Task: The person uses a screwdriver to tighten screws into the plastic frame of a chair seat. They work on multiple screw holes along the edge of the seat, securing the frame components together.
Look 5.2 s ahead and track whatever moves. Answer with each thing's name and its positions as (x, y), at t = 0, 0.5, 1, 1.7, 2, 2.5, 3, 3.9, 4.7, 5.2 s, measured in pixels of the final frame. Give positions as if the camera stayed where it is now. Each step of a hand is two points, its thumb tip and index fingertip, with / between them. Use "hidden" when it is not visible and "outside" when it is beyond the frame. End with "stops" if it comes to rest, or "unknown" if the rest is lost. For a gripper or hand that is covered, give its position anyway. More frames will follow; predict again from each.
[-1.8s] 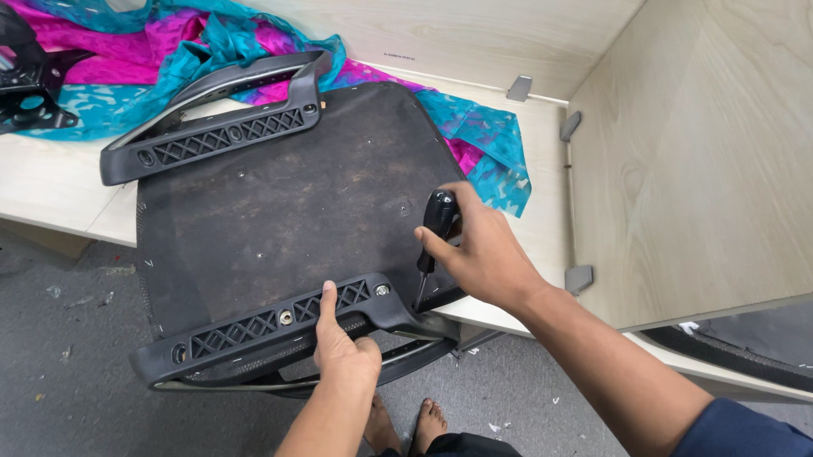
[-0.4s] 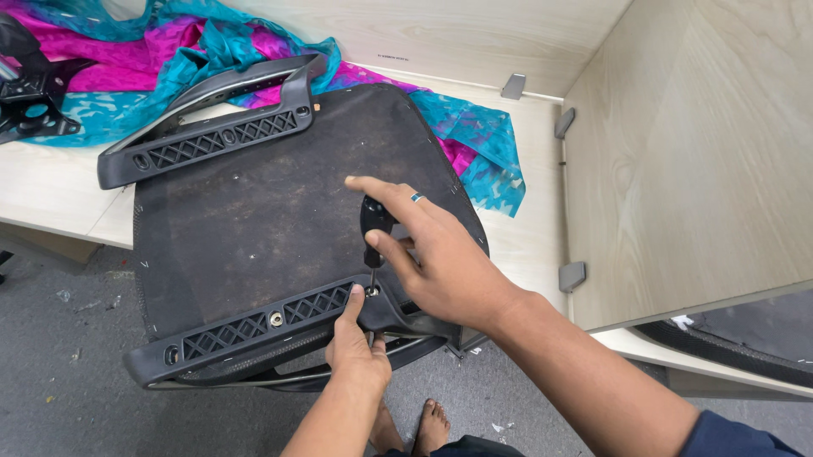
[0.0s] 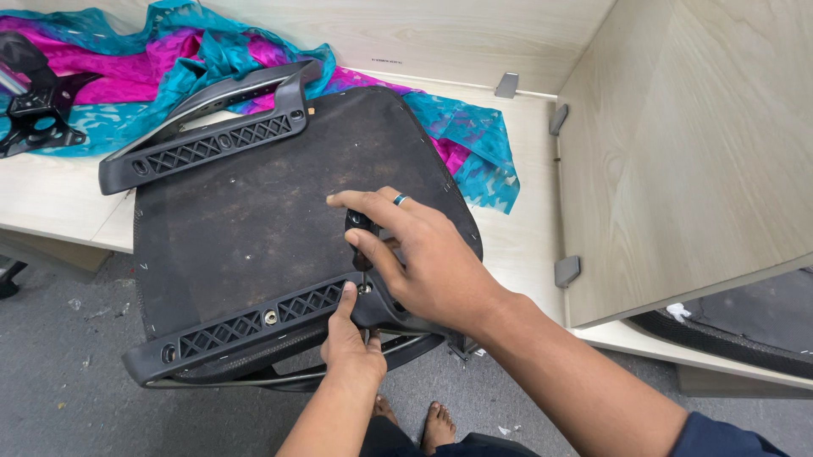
black-handled screwdriver: (361, 244) (366, 261) (355, 266) (349, 273) (340, 287) (349, 275) (335, 265) (329, 268) (320, 268) (316, 276)
left hand: (350, 285)/(353, 300) (348, 286)/(350, 300) (352, 297)/(357, 311) (352, 295)/(361, 306) (353, 294)/(366, 317) (361, 335)/(352, 331) (358, 312)/(362, 291) (365, 320)/(361, 313) (360, 313)/(357, 305) (364, 313)/(361, 302)
right hand: (346, 236)/(335, 199) (340, 254)/(346, 236) (334, 258)/(372, 243) (356, 277)/(356, 273) (348, 278)/(358, 262) (333, 250)/(370, 229) (314, 248)/(329, 210) (315, 266)/(311, 216) (313, 272)/(305, 226) (316, 279)/(305, 240)

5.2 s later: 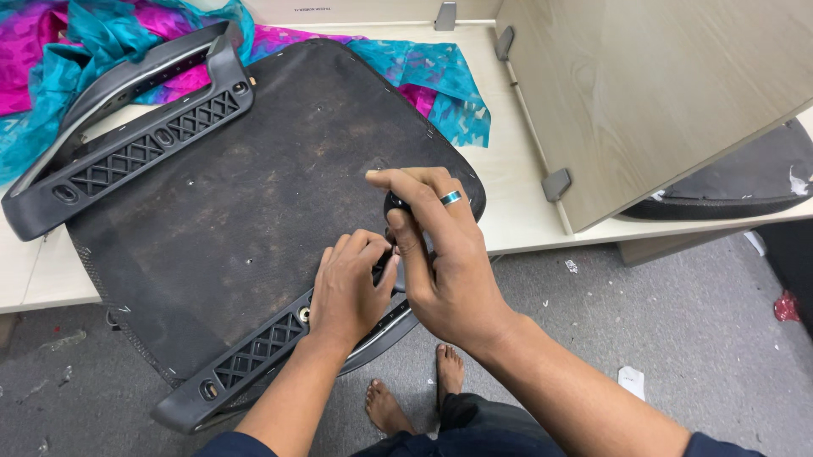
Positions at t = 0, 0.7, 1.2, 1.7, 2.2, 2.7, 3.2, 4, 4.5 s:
black-handled screwdriver: (394, 216) (400, 201) (430, 195) (416, 199) (383, 211) (373, 193) (380, 194) (386, 205) (394, 201)
right hand: (392, 220)/(375, 181) (392, 213)/(375, 164) (421, 199)/(407, 148) (399, 210)/(389, 166) (365, 217)/(359, 171) (365, 202)/(358, 152) (363, 200)/(357, 158) (367, 196)/(362, 159) (385, 178)/(382, 137)

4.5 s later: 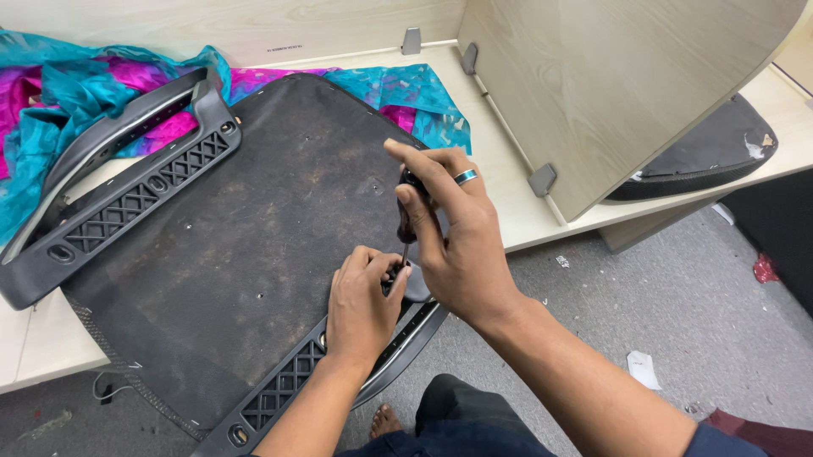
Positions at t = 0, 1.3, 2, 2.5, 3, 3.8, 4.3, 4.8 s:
black-handled screwdriver: (408, 216) (392, 210) (394, 214) (387, 199) (400, 218) (403, 214) (413, 215) (418, 213)
right hand: (396, 194)/(389, 155) (381, 208)/(370, 167) (383, 210)/(373, 176) (375, 207)/(367, 169) (380, 207)/(370, 174) (373, 206)/(381, 182) (386, 206)/(394, 167) (400, 192)/(402, 164)

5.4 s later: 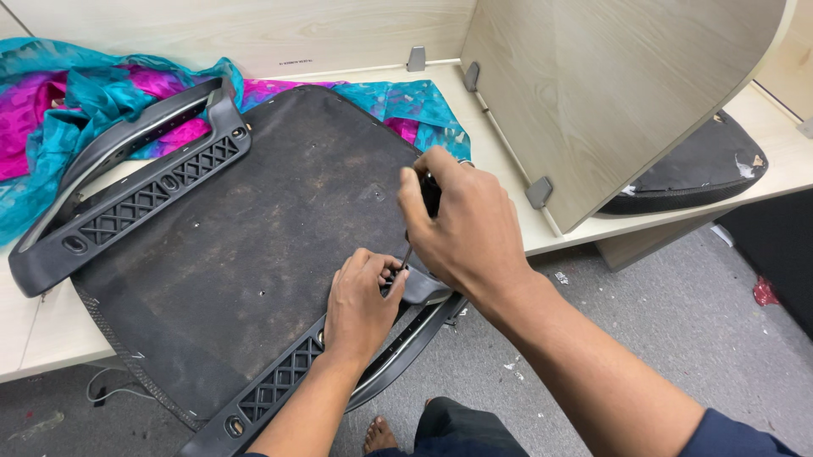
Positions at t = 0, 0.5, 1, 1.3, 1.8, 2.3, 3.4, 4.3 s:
black-handled screwdriver: (427, 206) (416, 237) (419, 240) (420, 230) (419, 227) (414, 235) (413, 243) (413, 234)
right hand: (400, 174)/(418, 188) (411, 191)/(449, 202) (411, 197)/(455, 208) (407, 202)/(441, 182) (406, 193)/(443, 178) (404, 192)/(445, 185) (402, 205)/(441, 196) (393, 197)/(429, 197)

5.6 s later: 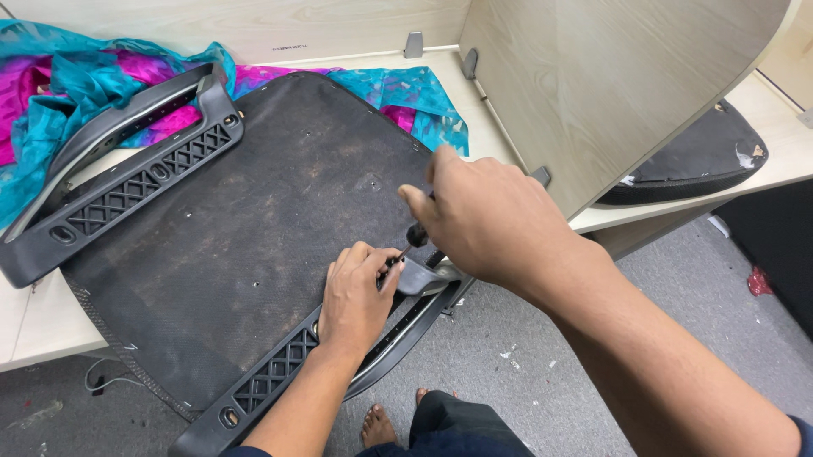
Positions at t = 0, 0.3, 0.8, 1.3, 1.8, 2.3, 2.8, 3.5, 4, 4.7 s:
black-handled screwdriver: (419, 231) (412, 227) (415, 233) (418, 234) (412, 214) (424, 228) (421, 227) (416, 234) (412, 232) (417, 211)
right hand: (408, 198)/(446, 179) (399, 198)/(439, 178) (406, 193)/(454, 195) (410, 195)/(452, 192) (396, 196)/(433, 187) (411, 207)/(450, 182) (411, 200)/(442, 170) (406, 189)/(456, 196) (403, 187)/(452, 181) (396, 198)/(428, 159)

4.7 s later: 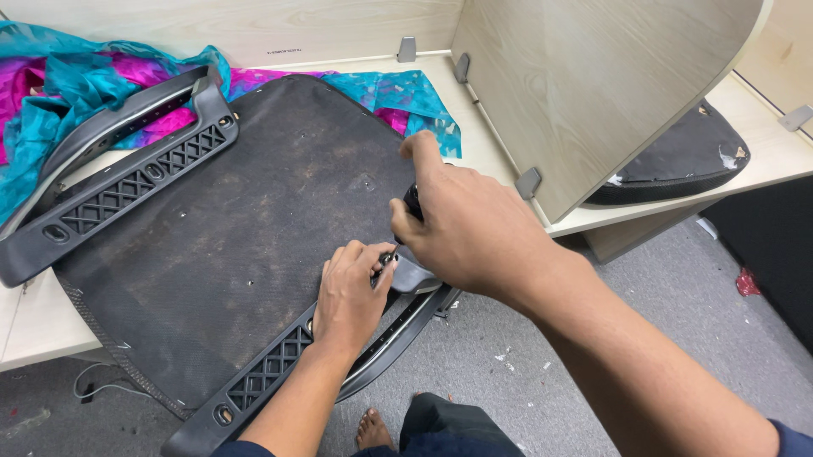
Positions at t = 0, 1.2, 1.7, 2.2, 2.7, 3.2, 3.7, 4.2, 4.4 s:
black-handled screwdriver: (412, 212) (408, 221) (419, 224) (415, 236) (409, 235) (426, 220) (431, 231) (416, 241) (414, 239)
left hand: (393, 266)/(389, 249) (392, 268)/(388, 254) (391, 268)/(388, 258) (393, 268)/(389, 257) (395, 268)/(390, 255) (393, 269)/(387, 262) (393, 271)/(387, 265) stops
right hand: (391, 199)/(422, 162) (397, 180)/(440, 183) (413, 181)/(452, 196) (406, 195)/(445, 211) (397, 193)/(439, 192) (417, 178)/(449, 191) (427, 193)/(462, 217) (407, 226)/(439, 225) (400, 234)/(425, 226)

